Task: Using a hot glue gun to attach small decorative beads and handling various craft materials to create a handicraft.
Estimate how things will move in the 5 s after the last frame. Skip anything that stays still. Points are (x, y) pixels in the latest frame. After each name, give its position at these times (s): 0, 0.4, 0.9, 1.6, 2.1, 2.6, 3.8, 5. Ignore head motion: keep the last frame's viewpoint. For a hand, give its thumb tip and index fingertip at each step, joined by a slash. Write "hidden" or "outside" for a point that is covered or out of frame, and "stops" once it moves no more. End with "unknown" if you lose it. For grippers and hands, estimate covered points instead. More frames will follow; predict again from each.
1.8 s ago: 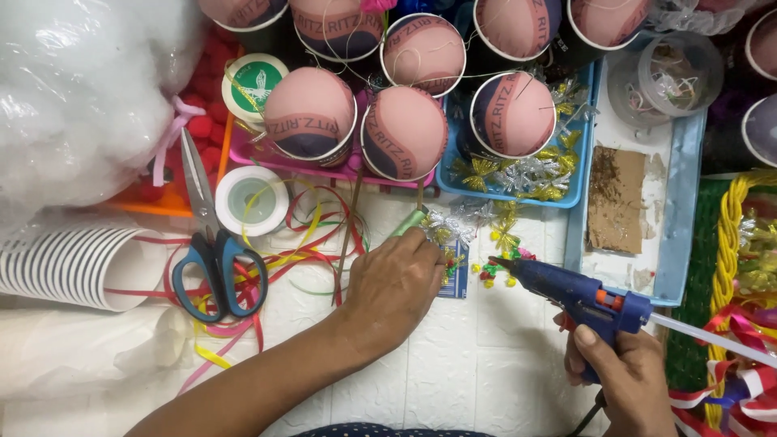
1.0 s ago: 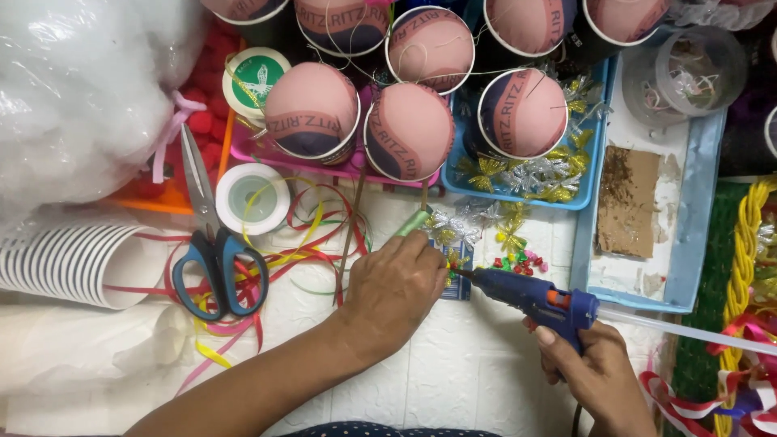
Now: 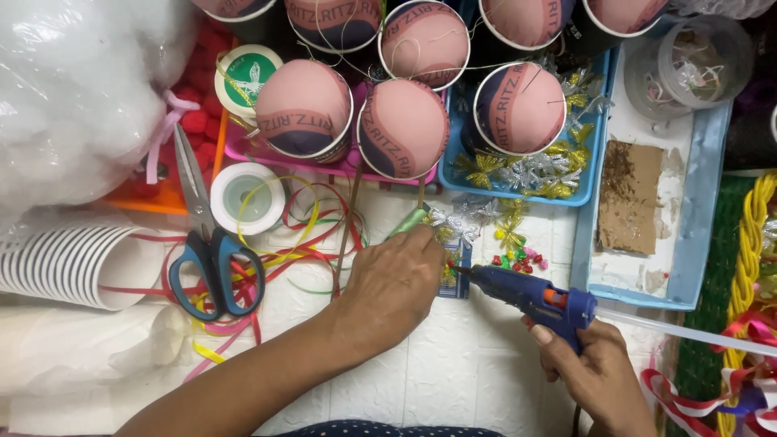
blue hot glue gun: (538, 300) (540, 301) (536, 297) (546, 291) (552, 294) (537, 295) (528, 298) (557, 301)
small blue printed card: (452, 272) (452, 272) (452, 272) (452, 272) (448, 265) (440, 261) (443, 262) (449, 263)
left hand: (414, 265)/(427, 268) (437, 262)/(425, 265) (425, 255)/(421, 268) (440, 260)/(426, 265) (435, 270)/(428, 257) (431, 281)/(426, 256) (409, 263)/(435, 243) (433, 265)/(434, 252)
right hand: (538, 329)/(523, 332) (538, 329)/(524, 338) (534, 323)/(521, 328) (542, 319)/(529, 328) (547, 322)/(533, 328) (533, 323)/(524, 333) (525, 331)/(531, 362) (553, 330)/(539, 326)

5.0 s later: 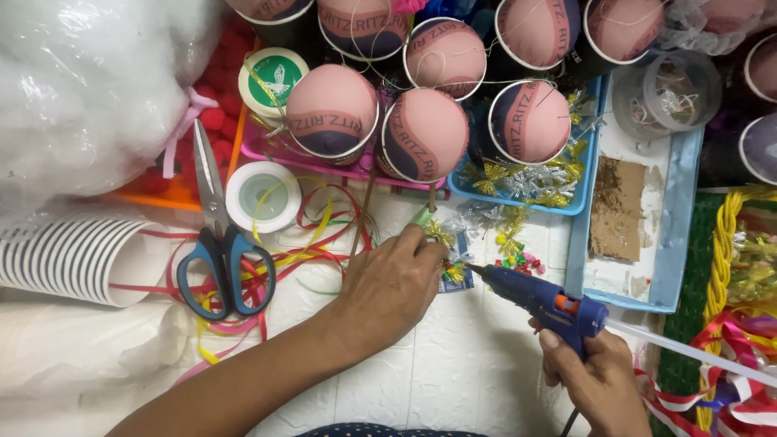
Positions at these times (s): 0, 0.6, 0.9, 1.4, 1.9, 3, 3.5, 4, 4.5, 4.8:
blue hot glue gun: (550, 305) (591, 282) (589, 289) (530, 275) (528, 272) (662, 320) (689, 316) (715, 311) (610, 311) (609, 309)
small blue printed card: (453, 266) (449, 266) (442, 294) (440, 299) (439, 300) (442, 302) stops
gold bow decorated with beads: (452, 268) (446, 268) (439, 300) (440, 304) (441, 305) (440, 299) stops
left hand: (437, 268)/(438, 256) (448, 303)/(438, 236) (435, 332)/(428, 276) (426, 307)/(430, 279) (426, 306)/(426, 284) (426, 290)/(428, 277) (426, 284)/(430, 274) (423, 298)/(423, 290) (436, 303)/(429, 300) (435, 296)/(430, 297)
right hand: (548, 331)/(533, 329) (582, 308)/(563, 311) (590, 328)/(551, 319) (527, 305)/(495, 306) (525, 303)/(493, 320) (650, 351)/(617, 322) unknown

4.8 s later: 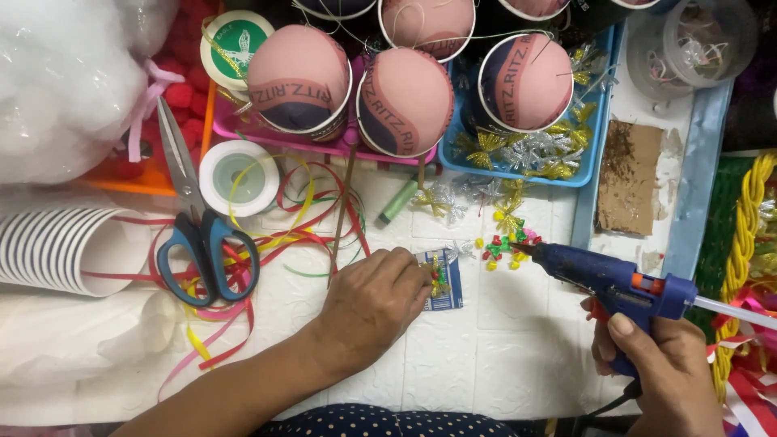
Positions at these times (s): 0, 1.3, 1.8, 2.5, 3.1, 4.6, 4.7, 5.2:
blue hot glue gun: (617, 286) (621, 287) (619, 287) (615, 289) (612, 288) outside (760, 288) (746, 297)
left hand: (429, 277)/(423, 278) (426, 280)/(426, 271) (425, 272)/(435, 272) (429, 272)/(432, 270) (431, 270)/(431, 267) (458, 264)/(455, 276) (459, 266)/(465, 281) (465, 227)/(476, 219)
right hand: (614, 308)/(590, 315) (616, 311)/(590, 316) (615, 310)/(589, 314) (613, 317)/(586, 318) (611, 317)/(585, 318) outside/(737, 318) (772, 346)/(717, 319) (746, 344)/(720, 308)

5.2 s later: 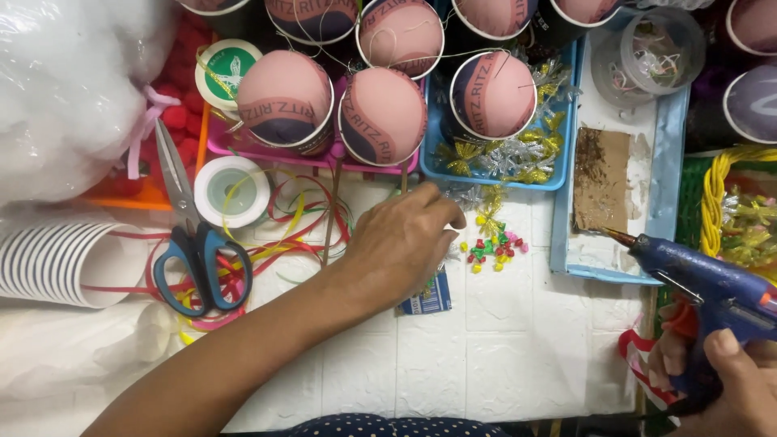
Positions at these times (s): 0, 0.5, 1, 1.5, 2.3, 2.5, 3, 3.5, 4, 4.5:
blue hot glue gun: (710, 288) (709, 292) (709, 293) (722, 288) (682, 297) (628, 306) (574, 331) (557, 328) (558, 323) (553, 319)
small pink bead: hidden hidden hidden hidden (488, 277) (463, 285) (435, 275) stops
left hand: (447, 233)/(457, 224) (450, 242)/(456, 235) (452, 223)/(463, 225) (518, 226)/(514, 237) (485, 268)/(499, 261) (455, 276)/(467, 269) (425, 275)/(436, 266) stops
right hand: (712, 331)/(690, 300) (701, 328)/(669, 305) (701, 331)/(696, 296) (712, 325)/(703, 297) (673, 337)/(644, 306) (629, 348)/(594, 319) (574, 366)/(563, 344) (555, 358)/(541, 336) (558, 355)/(556, 335) (550, 349)/(544, 364)

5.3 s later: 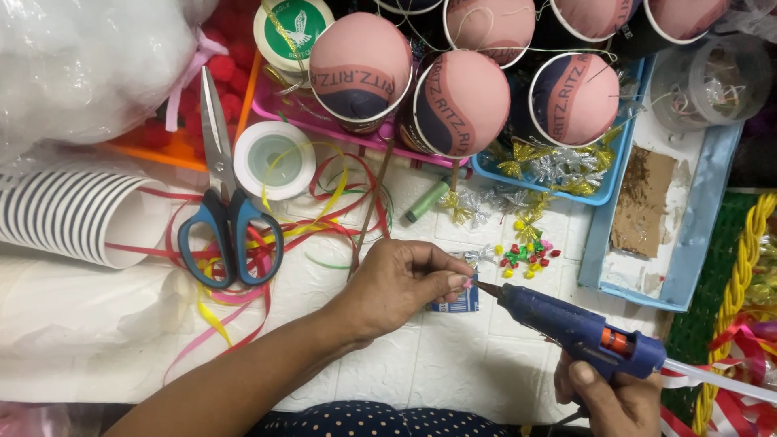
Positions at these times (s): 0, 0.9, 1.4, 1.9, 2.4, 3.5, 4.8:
blue hot glue gun: (579, 335) (620, 338) (691, 321) (726, 263) (698, 232) (684, 226) (684, 226)
thin wooden stick: (370, 210) (370, 210) (370, 210) (370, 210) (370, 210) (370, 210) (359, 246)
left hand: (466, 282)/(471, 274) (455, 281)/(465, 279) (460, 308)/(475, 307) (442, 311)/(454, 315) (435, 306)/(447, 308) (435, 301)/(446, 299) (369, 334)/(379, 333)
right hand: (574, 365)/(560, 374) (614, 363)/(584, 354) (669, 346)/(651, 334) (701, 289)/(681, 286) (688, 248)/(678, 271) (511, 284)/(507, 268) (356, 213)/(359, 207)

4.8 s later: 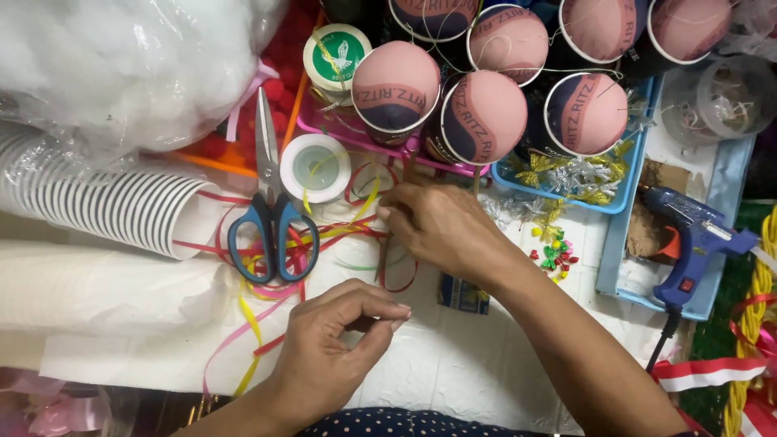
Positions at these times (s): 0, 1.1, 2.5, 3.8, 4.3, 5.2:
thin wooden stick: (386, 243) (645, 283) (665, 292) (659, 290) (652, 286) (658, 291)
left hand: (397, 318)/(407, 316) (463, 285)/(461, 279) (467, 281)/(464, 266) (469, 287)/(468, 290) (470, 287)/(468, 286) (478, 285)/(480, 279)
right hand: (385, 211)/(386, 207) (636, 283)/outside (662, 289)/outside (656, 290)/outside (652, 287)/outside (659, 291)/outside

